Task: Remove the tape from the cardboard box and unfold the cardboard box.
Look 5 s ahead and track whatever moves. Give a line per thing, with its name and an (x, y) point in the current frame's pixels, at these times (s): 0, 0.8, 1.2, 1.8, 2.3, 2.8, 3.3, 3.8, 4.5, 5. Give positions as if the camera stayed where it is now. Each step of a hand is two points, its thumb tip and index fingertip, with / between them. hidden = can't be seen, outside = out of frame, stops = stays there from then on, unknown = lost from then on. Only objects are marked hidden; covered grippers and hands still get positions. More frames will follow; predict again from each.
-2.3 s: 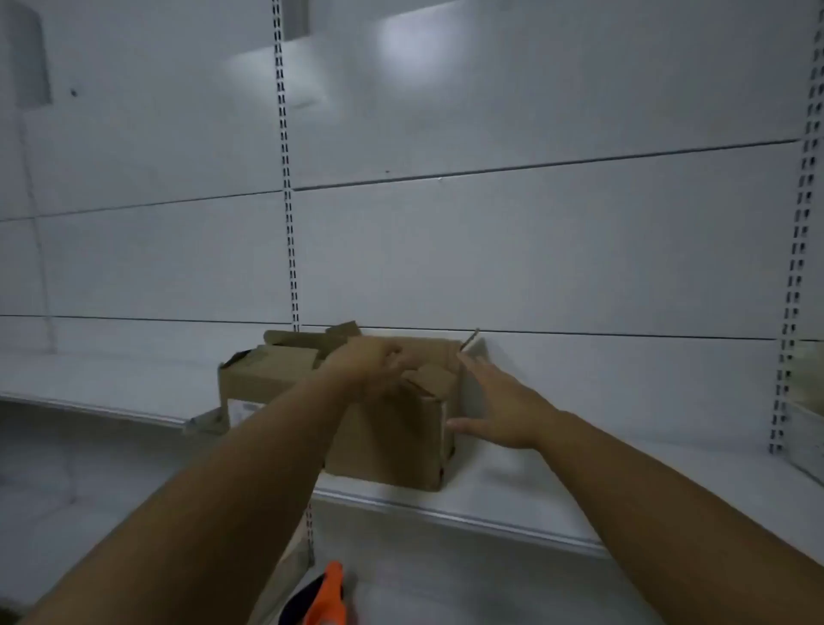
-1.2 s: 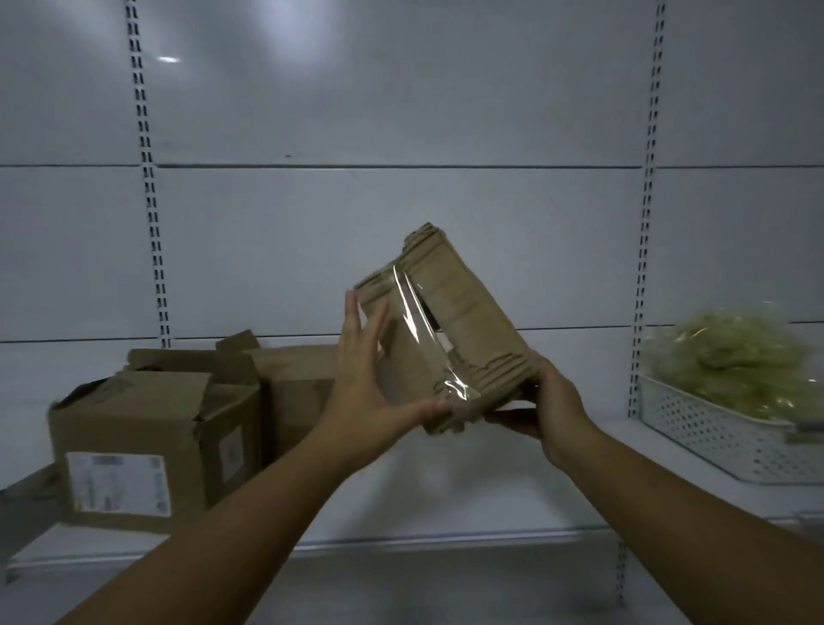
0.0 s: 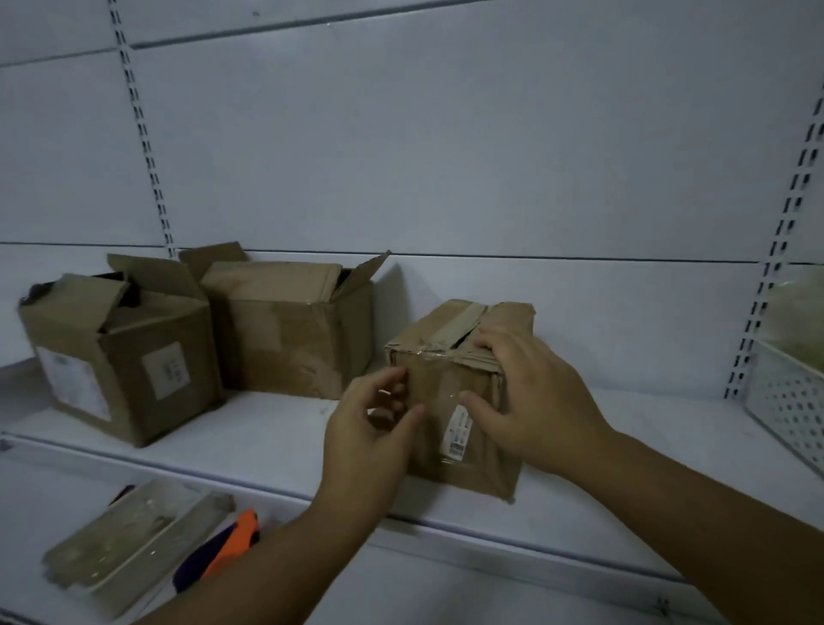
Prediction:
small worn cardboard box: (461, 397) (424, 382) (425, 387) (401, 384) (406, 380) (433, 380) (415, 377) (455, 385) (467, 388) (458, 396)
strip of clear tape: (448, 348) (421, 349) (422, 355) (417, 343) (397, 331) (486, 255) (548, 264) (576, 333) (577, 399) (675, 328)
left hand: (422, 409)/(412, 367) (414, 379)/(415, 380) (414, 377)/(420, 381) (398, 340)/(406, 344) (403, 354)/(381, 320) (439, 379)/(418, 276) (444, 315)/(474, 297) (491, 324)/(514, 314) (489, 326)/(522, 320) (667, 302)/(689, 257)
right hand: (456, 390)/(469, 330) (423, 395)/(448, 290) (428, 396)/(455, 290) (412, 340)/(420, 350) (391, 341)/(407, 340) (491, 269)/(469, 258) (562, 273)/(549, 275) (585, 296)/(598, 308) (585, 414)/(583, 414) (692, 342)/(665, 321)

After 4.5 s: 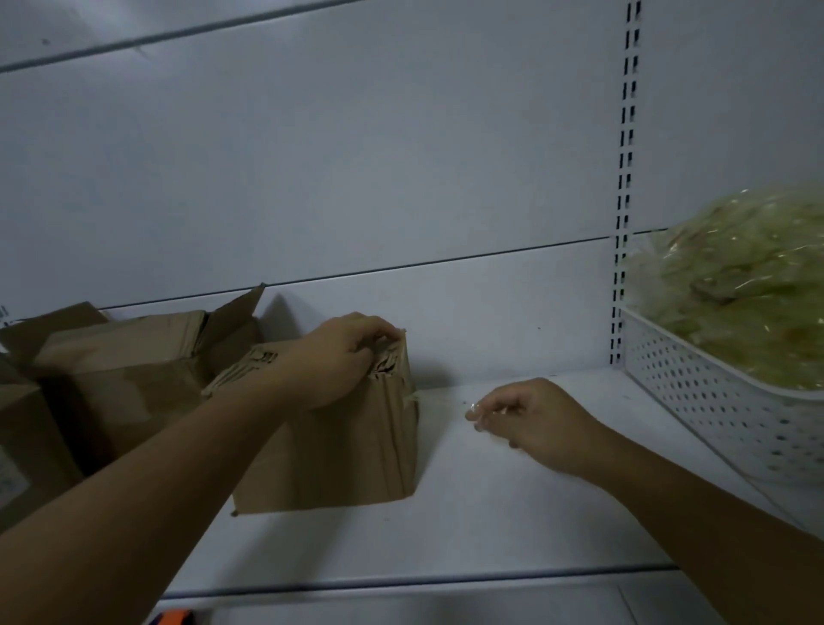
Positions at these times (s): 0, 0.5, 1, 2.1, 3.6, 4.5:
small worn cardboard box: (328, 432) (318, 443) (318, 443) (318, 443) (318, 443) (294, 436)
strip of clear tape: (461, 407) (525, 323) (734, 225) (758, 260) hidden hidden
left hand: (367, 349)/(401, 335) (500, 305)/(517, 255) (654, 236)/(659, 265) (722, 232)/(735, 259) (667, 192)/(632, 198) (288, 360)/(288, 371)
right hand: (473, 419)/(466, 423) (542, 334)/(515, 318) outside (784, 322)/(753, 269) (772, 216)/(747, 175) (374, 349)/(356, 338)

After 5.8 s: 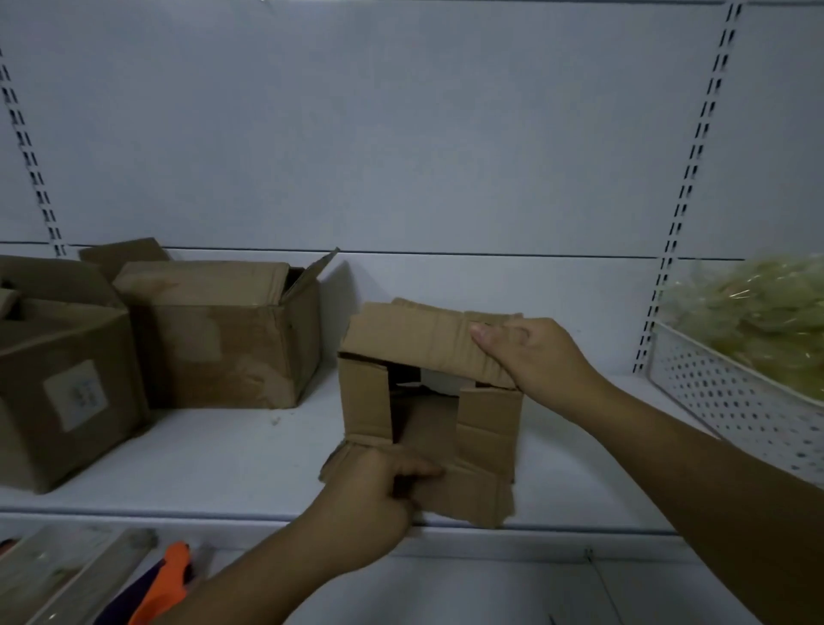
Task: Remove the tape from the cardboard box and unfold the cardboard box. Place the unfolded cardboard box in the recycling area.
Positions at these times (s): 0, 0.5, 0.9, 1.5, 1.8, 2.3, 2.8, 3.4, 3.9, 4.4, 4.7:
small worn cardboard box: (427, 406) (430, 400) (430, 400) (422, 443) (429, 429) (454, 403) (457, 388) outside outside outside outside
left hand: (403, 487)/(447, 456) (478, 497)/(519, 456) (390, 396)/(341, 310) (300, 407)/(329, 406) (365, 397)/(368, 399) (382, 373)/(382, 359) (380, 365)/(396, 373) outside outside outside outside
right hand: (475, 325)/(505, 369) (454, 314)/(475, 354) (453, 315)/(466, 360) (437, 431)/(393, 442) (452, 441)/(439, 393) (521, 381)/(536, 391) (556, 373)/(562, 362) outside unknown

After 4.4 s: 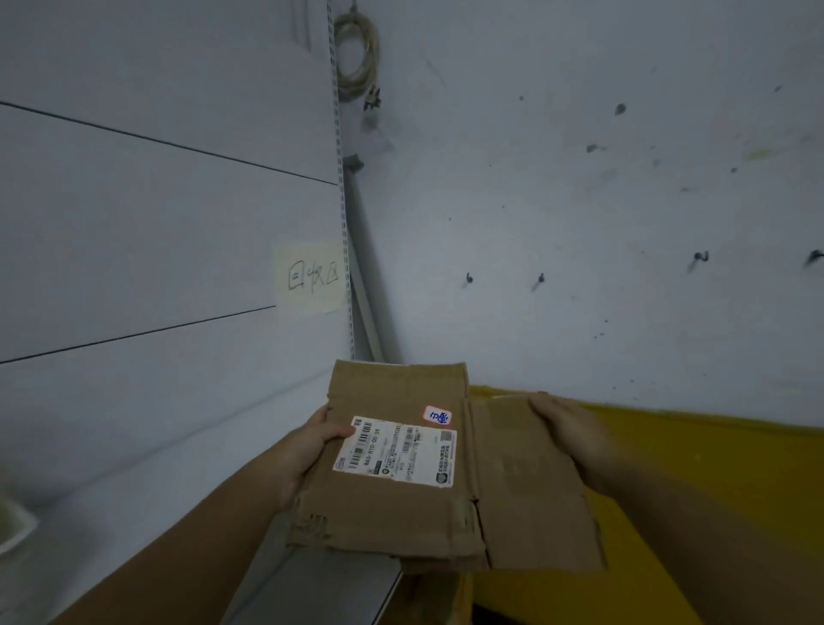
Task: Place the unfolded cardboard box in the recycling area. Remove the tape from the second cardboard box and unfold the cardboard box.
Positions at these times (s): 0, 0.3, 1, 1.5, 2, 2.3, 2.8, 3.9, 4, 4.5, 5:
small worn cardboard box: (444, 470) (491, 416) (435, 356) (415, 343) (386, 377) (388, 377) (383, 384) hidden hidden hidden hidden
left hand: (356, 430)/(354, 405) (410, 405)/(420, 413) (377, 355)/(386, 359) (393, 338)/(384, 345) (365, 370)/(357, 372) (360, 374)/(357, 374) (328, 361)/(302, 360) unknown
right hand: (527, 390)/(511, 401) (549, 357)/(540, 357) (478, 327)/(477, 329) (444, 328)/(441, 332) (428, 337)/(432, 340) (385, 360)/(371, 352) (363, 358)/(357, 358) outside outside unknown

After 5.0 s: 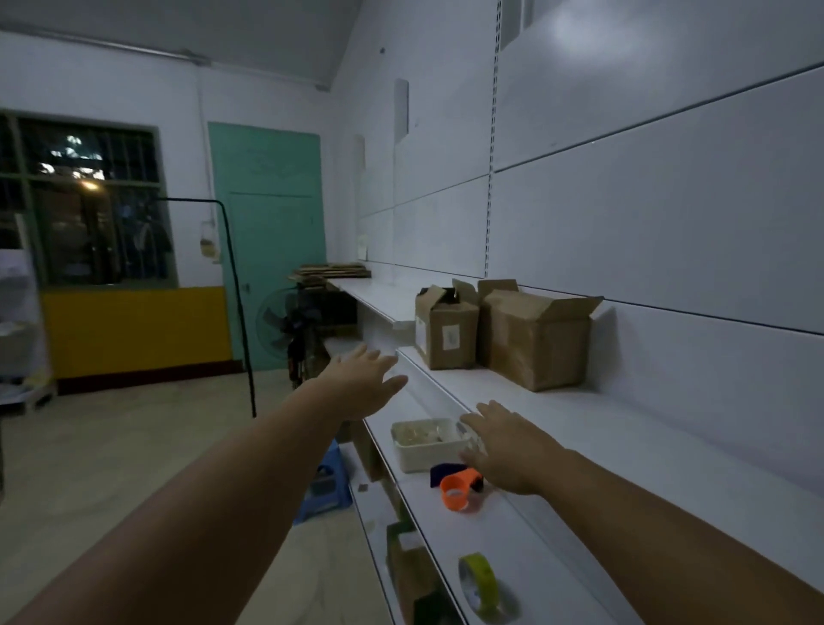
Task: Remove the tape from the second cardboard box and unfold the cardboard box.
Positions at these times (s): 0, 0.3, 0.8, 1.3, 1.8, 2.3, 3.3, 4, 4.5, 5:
cardboard box with white labels: (447, 329) (447, 329) (447, 329) (442, 327) (443, 327) (471, 262) (594, 381) (586, 411) (581, 409) (544, 391)
strip of clear tape: hidden hidden hidden hidden hidden hidden (596, 324) (565, 354) (503, 319) (550, 333)
left hand: (405, 377)/(396, 354) (389, 360)/(388, 342) (393, 342)/(390, 332) (411, 341)/(420, 337) (423, 338)/(420, 331) (422, 284)/(424, 257) (521, 339)/(527, 315) (520, 381)/(521, 384) (513, 313)/(484, 316) (550, 325)/(551, 324)
right hand: (461, 451)/(459, 418) (427, 408)/(434, 381) (434, 335)/(467, 317) (432, 355)/(465, 321) (424, 341)/(471, 318) (502, 248)/(505, 256) (690, 308)/(704, 331) (593, 345)/(598, 348) (590, 334)/(601, 347) (554, 338)/(554, 338)

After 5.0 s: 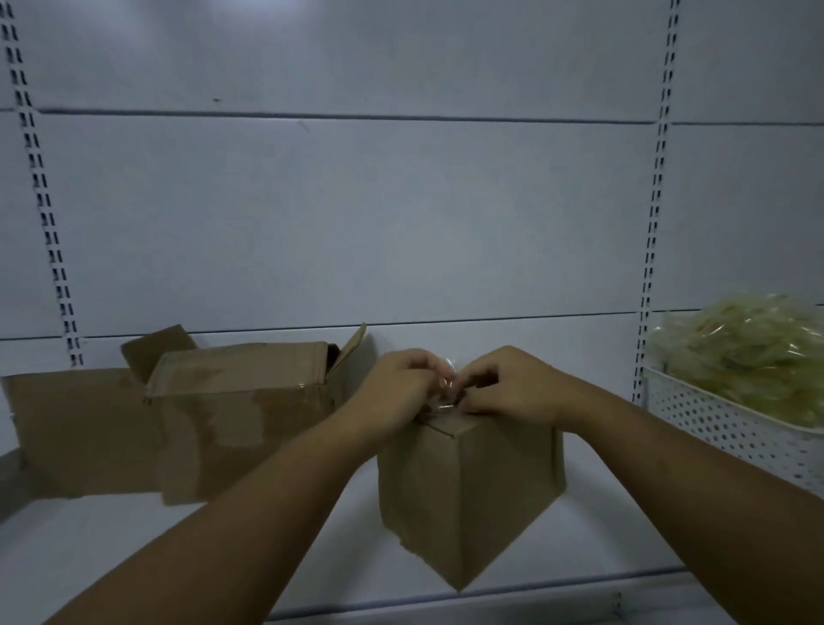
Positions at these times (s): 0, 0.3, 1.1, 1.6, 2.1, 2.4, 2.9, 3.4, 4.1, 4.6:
cardboard box with white labels: (470, 474) (469, 475) (485, 477) (475, 466) (484, 457) (490, 458) (487, 449) (489, 447) (526, 453) (526, 453)
strip of clear tape: (445, 390) (449, 385) (489, 346) (548, 381) (614, 415) (606, 435) (643, 469) (736, 594) (787, 403) outside
left hand: (438, 379)/(460, 379) (431, 393)/(462, 385) (503, 441)/(490, 357) (511, 366)/(483, 384) (567, 382)/(563, 376) (568, 383)/(568, 378) (558, 378)/(563, 379) (557, 376)/(568, 382) (768, 376)/(781, 392) (769, 303)/(770, 321)
right hand: (453, 396)/(441, 396) (447, 392)/(462, 405) (499, 319)/(497, 332) (558, 369)/(558, 388) (636, 421)/(647, 446) (618, 451)/(638, 482) (676, 500)/(696, 519) (748, 599)/(786, 624) (792, 418)/(788, 410) outside

